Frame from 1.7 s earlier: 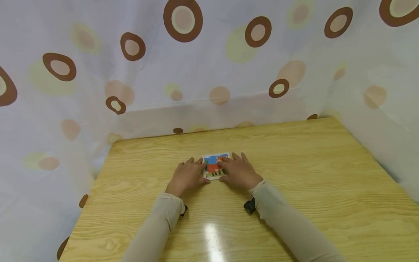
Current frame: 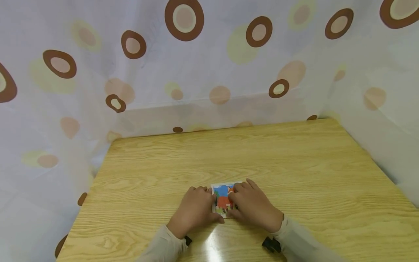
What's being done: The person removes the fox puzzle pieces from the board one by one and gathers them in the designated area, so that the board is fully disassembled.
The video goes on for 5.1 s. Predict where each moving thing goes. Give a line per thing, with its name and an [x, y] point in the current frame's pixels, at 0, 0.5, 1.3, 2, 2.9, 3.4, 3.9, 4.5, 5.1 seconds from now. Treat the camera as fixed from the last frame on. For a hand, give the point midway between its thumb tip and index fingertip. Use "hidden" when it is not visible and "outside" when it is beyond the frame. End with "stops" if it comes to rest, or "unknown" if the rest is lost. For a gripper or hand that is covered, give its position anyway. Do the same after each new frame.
blue sky and green tree puzzle piece: [217, 191] [218, 191] [218, 191] [218, 191] [216, 191] [216, 189] [217, 186] [244, 171] [252, 171]
left hand: [222, 209] [220, 195] [220, 196] [220, 199] [219, 200] stops
right hand: [234, 207] [220, 190] [223, 188] [223, 188] [222, 188] [221, 185] [219, 186] [246, 168] [254, 168]

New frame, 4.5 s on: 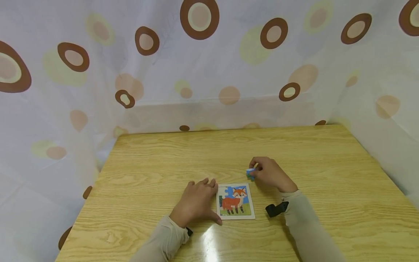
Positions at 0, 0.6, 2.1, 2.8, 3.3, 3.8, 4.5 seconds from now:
blue sky and green tree puzzle piece: [251, 173] [259, 174] stops
blue sky and fox ear puzzle piece: [232, 191] [232, 191] [232, 191] [226, 189] [224, 188] [225, 188] [255, 166]
right hand: [253, 170] [261, 170] [231, 186] [231, 186] [230, 184] [230, 183] [256, 164]

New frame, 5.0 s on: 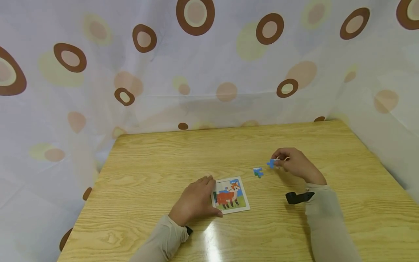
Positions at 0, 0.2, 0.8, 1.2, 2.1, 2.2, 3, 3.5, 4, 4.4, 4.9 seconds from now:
white fox puzzle board: [230, 195] [230, 195] [230, 195] [231, 195] [225, 195] stops
fox face puzzle piece: [235, 184] [235, 184] [235, 184] [235, 184] [229, 184] [229, 184] [226, 184] [226, 184] [227, 182] [227, 182] [241, 174]
right hand: [274, 161] [274, 162] [274, 164] [273, 163] [241, 169] [237, 173] [231, 182] [231, 181] [230, 180] [229, 181] [242, 171]

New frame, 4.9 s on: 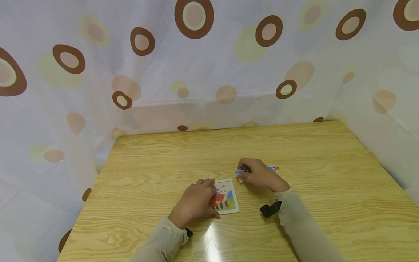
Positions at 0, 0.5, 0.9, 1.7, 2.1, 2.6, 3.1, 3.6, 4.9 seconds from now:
fox face puzzle piece: [240, 175] [270, 165] [286, 167] stops
dark green and red fox rump puzzle piece: [214, 199] [214, 196] [213, 196] [216, 194] [216, 194] [216, 194] [216, 194] [216, 193] [254, 177]
left hand: [223, 202] [224, 200] [217, 196] [215, 193] stops
right hand: [241, 173] [270, 162] [286, 162] [287, 162] [262, 161] [223, 182] [220, 188] [221, 188] [257, 172]

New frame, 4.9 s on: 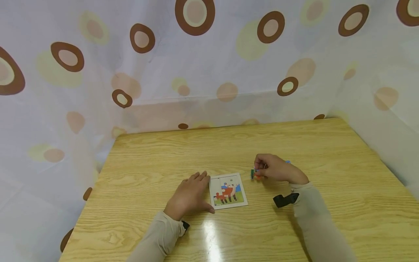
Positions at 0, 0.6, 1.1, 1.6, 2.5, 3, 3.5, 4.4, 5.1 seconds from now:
white fox puzzle board: hidden [228, 191] [228, 191] [225, 192] [220, 195] stops
dark green and red fox rump puzzle piece: [256, 175] [263, 182] stops
red and blue fox chest puzzle piece: [228, 191] [228, 191] [228, 191] [225, 191] [219, 193] stops
right hand: [258, 170] [266, 176] [266, 176] [253, 174] [225, 185] [225, 189] [226, 188] [223, 189] [222, 188]

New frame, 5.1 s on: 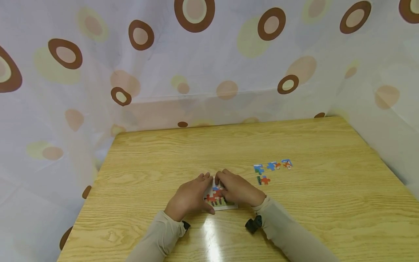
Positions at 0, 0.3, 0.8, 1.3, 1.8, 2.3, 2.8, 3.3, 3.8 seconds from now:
red and blue fox chest puzzle piece: [218, 191] [218, 191] [218, 190] [218, 188] [231, 176] [259, 170] [277, 175] [276, 178] hidden
right hand: [222, 186] [222, 186] [222, 184] [221, 179] [235, 168] [260, 163] [277, 167] [276, 171] [266, 171]

